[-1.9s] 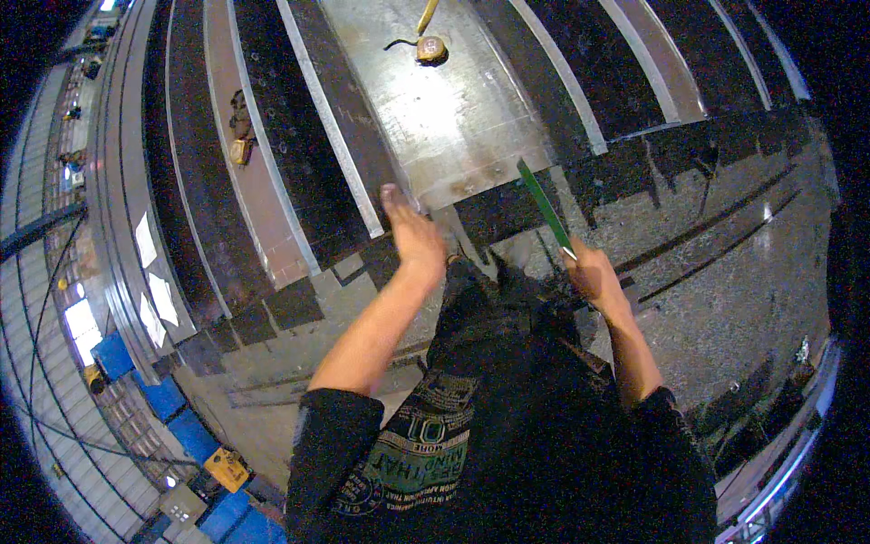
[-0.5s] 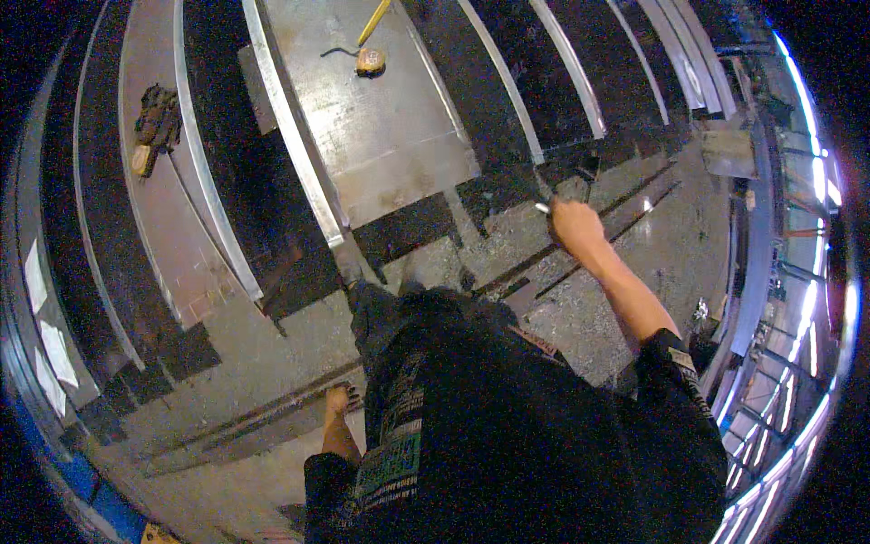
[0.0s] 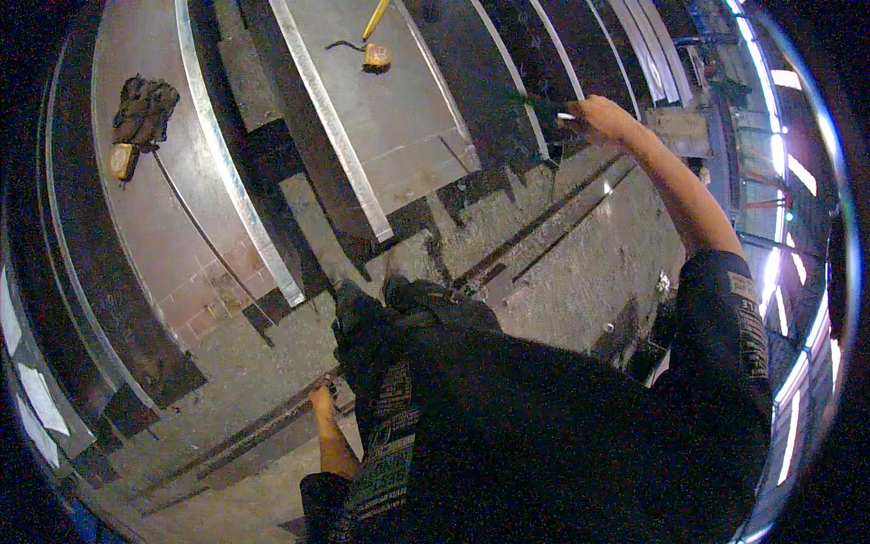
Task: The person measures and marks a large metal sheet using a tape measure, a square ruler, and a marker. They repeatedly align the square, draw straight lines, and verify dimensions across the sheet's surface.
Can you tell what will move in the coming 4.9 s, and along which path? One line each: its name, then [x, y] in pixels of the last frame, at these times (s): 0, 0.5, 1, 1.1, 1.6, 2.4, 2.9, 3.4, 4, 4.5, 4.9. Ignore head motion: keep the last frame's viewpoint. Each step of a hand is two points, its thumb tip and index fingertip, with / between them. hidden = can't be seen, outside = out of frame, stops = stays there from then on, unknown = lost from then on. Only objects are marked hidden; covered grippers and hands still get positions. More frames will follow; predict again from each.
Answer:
green plastic ruler: [538, 105] [541, 170] [500, 166] [478, 126] [480, 163] hidden hidden [307, 46] stops
white chalk marker stick: [565, 117] [540, 151] [517, 182] [492, 157] [488, 180] [470, 227] [459, 255] [476, 304] [630, 333] [539, 284] [611, 295]
steel L-shaped square ruler: [208, 242] [208, 242] [208, 242] [208, 242] [208, 242] [181, 209] [164, 220] [28, 379] [716, 68] [504, 49] [637, 175]
left hand: [324, 373]/[329, 376] [333, 377]/[337, 378] [331, 375]/[334, 374] [326, 388]/[330, 387] [309, 413]/[304, 407] [203, 238]/[194, 247] [189, 226]/[184, 228] [39, 387]/[68, 351] [783, 277]/[769, 270] outside [506, 132]/[527, 105]
right hand: [592, 156]/[596, 152] [579, 172]/[588, 168] [535, 187]/[534, 186] [507, 174]/[508, 175] [493, 193]/[495, 193] [330, 81]/[340, 77] [446, 256]/[449, 266] [464, 311]/[463, 313] [619, 332]/[608, 313] [524, 271]/[521, 269] [603, 275]/[591, 286]

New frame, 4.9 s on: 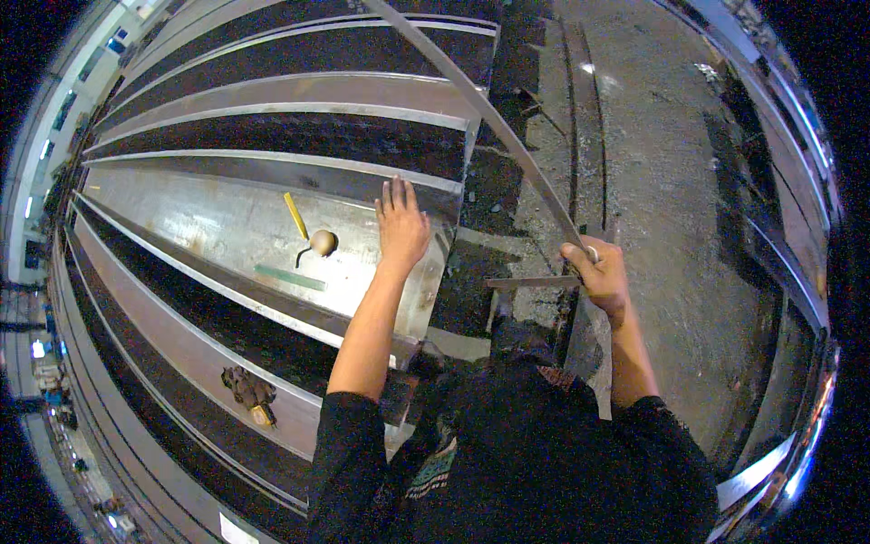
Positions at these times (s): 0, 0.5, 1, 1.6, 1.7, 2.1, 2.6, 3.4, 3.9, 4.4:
white chalk marker stick: [593, 254] [593, 228] [516, 181] [513, 176] [492, 170] [478, 170] [531, 207] [427, 254] [434, 248] [509, 261]
steel L-shaped square ruler: [506, 137] [491, 180] [436, 233] [427, 244] [409, 237] [405, 224] [436, 223] [389, 179] [392, 186] [385, 199]
left hand: [420, 216]/[407, 185] [438, 205]/[431, 170] [393, 280]/[392, 303] [397, 284]/[398, 303] [389, 278]/[390, 298] [376, 271]/[375, 292] [408, 273]/[408, 284] [345, 164]/[342, 161] [350, 174]/[347, 174] [350, 174]/[346, 174]
right hand: [565, 252]/[571, 264] [575, 232]/[584, 236] [505, 195]/[509, 209] [493, 188]/[505, 201] [484, 184]/[496, 198] [470, 184]/[483, 198] [510, 215]/[515, 228] [411, 248]/[423, 266] [422, 244]/[427, 254] [511, 263]/[512, 263]

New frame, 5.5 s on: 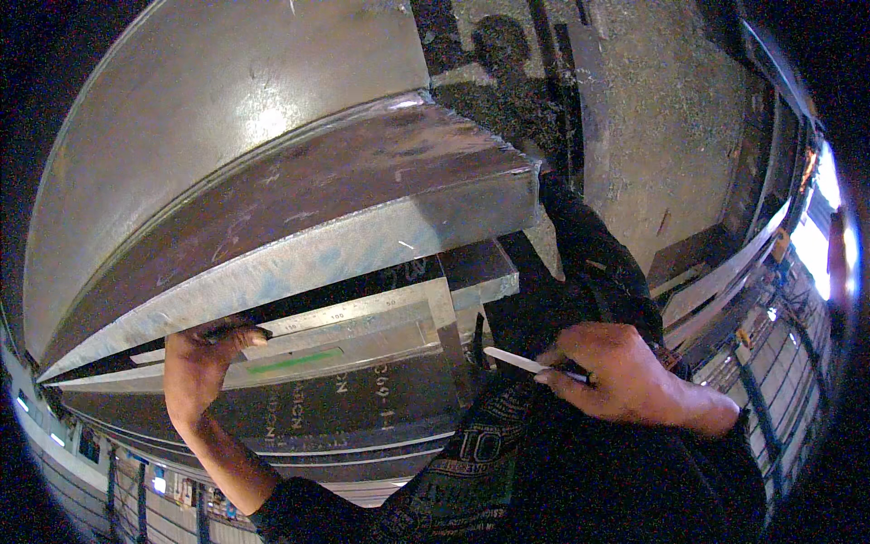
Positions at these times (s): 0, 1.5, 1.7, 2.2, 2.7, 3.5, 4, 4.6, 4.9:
white chalk marker stick: [519, 360] [474, 322] [467, 321] [489, 380] [511, 370] [537, 260] [567, 428] [617, 397] [647, 485]
steel L-shaped square ruler: [347, 307] [348, 308] [349, 306] [344, 318] [314, 408] [324, 420] [367, 401] [480, 424] [523, 494]
left hand: [259, 336]/[246, 330] [257, 337]/[245, 328] [258, 336]/[245, 325] [238, 349]/[228, 342] [235, 448]/[226, 445] [270, 454]/[258, 449] [331, 425]/[333, 424] [417, 438]/[408, 437] [430, 462]/[406, 465]
right hand: [550, 381]/[553, 364] [483, 379]/[504, 345] [477, 378]/[497, 347] [502, 413]/[505, 379] [533, 394]/[531, 360] [521, 286]/[537, 261] [579, 415]/[553, 429] [625, 389]/[610, 396] [635, 483]/[635, 497]

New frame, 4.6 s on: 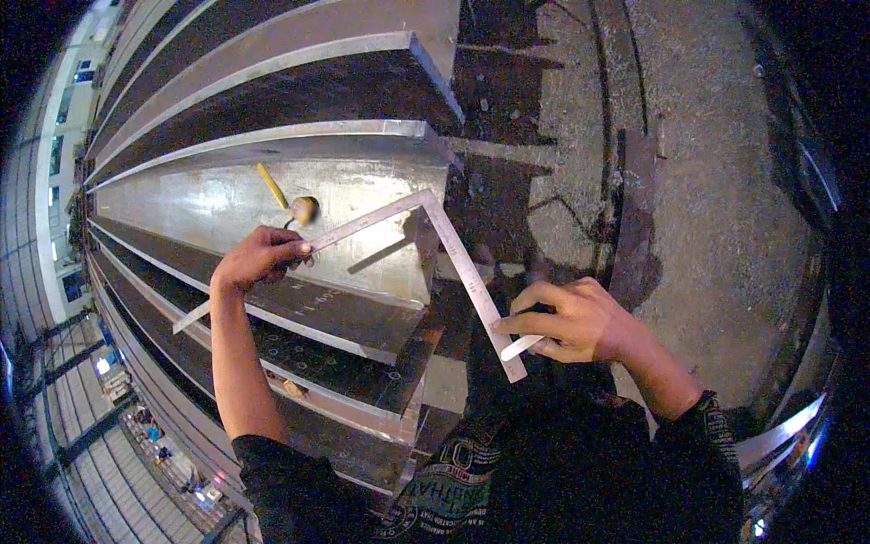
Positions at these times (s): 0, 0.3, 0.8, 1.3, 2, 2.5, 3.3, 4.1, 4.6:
white chalk marker stick: [522, 345] [470, 285] [248, 127] [344, 144] [366, 273] [413, 194] hidden hidden hidden
steel L-shaped square ruler: [356, 224] [330, 241] [302, 147] [385, 167] [392, 187] [399, 200] [450, 238] [391, 173] [411, 160]
left hand: [311, 248]/[307, 262] [302, 219]/[288, 218] [387, 214]/[385, 202] [371, 169]/[370, 164] [384, 178]/[383, 173] [364, 194]/[365, 189] [366, 233]/[371, 226] [371, 163]/[372, 158] [367, 162]/[372, 153]
right hand: [538, 346]/[510, 329] [461, 310]/[435, 276] [249, 153]/[263, 129] [355, 153]/[337, 134] [392, 254]/[347, 234] [390, 198]/[391, 177] [621, 202]/[630, 194] [339, 126]/[348, 102] unknown

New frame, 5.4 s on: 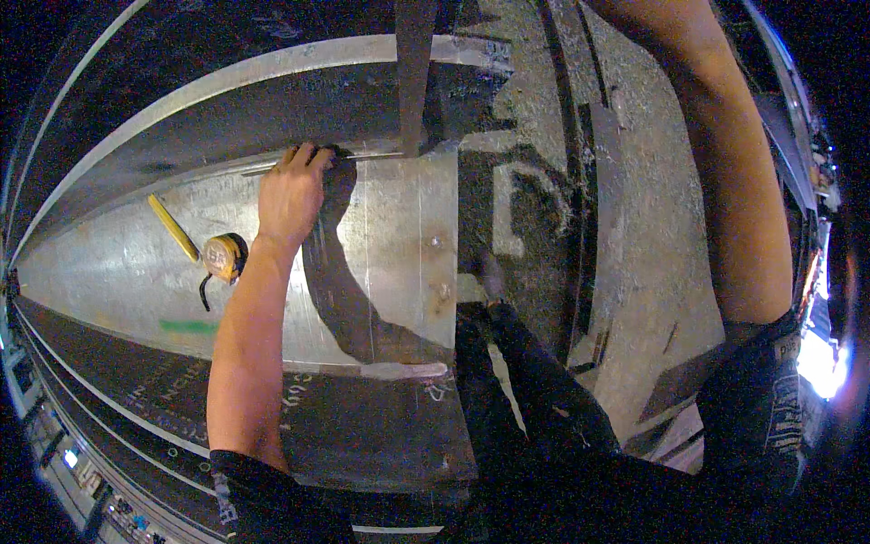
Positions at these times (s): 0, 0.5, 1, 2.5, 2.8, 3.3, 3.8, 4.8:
white chalk marker stick: hidden hidden [466, 205] [436, 163] [428, 158] [448, 166] [466, 235] [443, 230]
steel L-shaped square ruler: [394, 154] [383, 145] [397, 139] [405, 138] stops
right hand: outside outside [449, 214]/[460, 202] [426, 169]/[433, 158] [420, 164]/[429, 154] [444, 176]/[454, 162] [473, 255]/[474, 235] [451, 251]/[453, 233]

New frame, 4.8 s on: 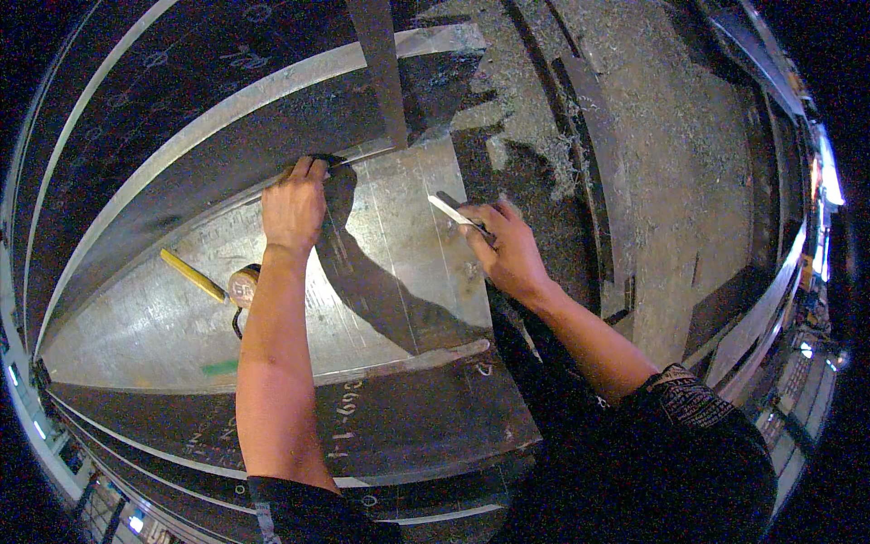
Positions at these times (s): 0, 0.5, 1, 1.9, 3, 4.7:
white chalk marker stick: [454, 212] [450, 207] [445, 204] [423, 110] [412, 112] [415, 152]
right hand: [467, 231]/[464, 213] [466, 227]/[463, 210] [461, 227]/[461, 211] [424, 146]/[451, 139] [418, 151]/[441, 143] [419, 179]/[430, 159]

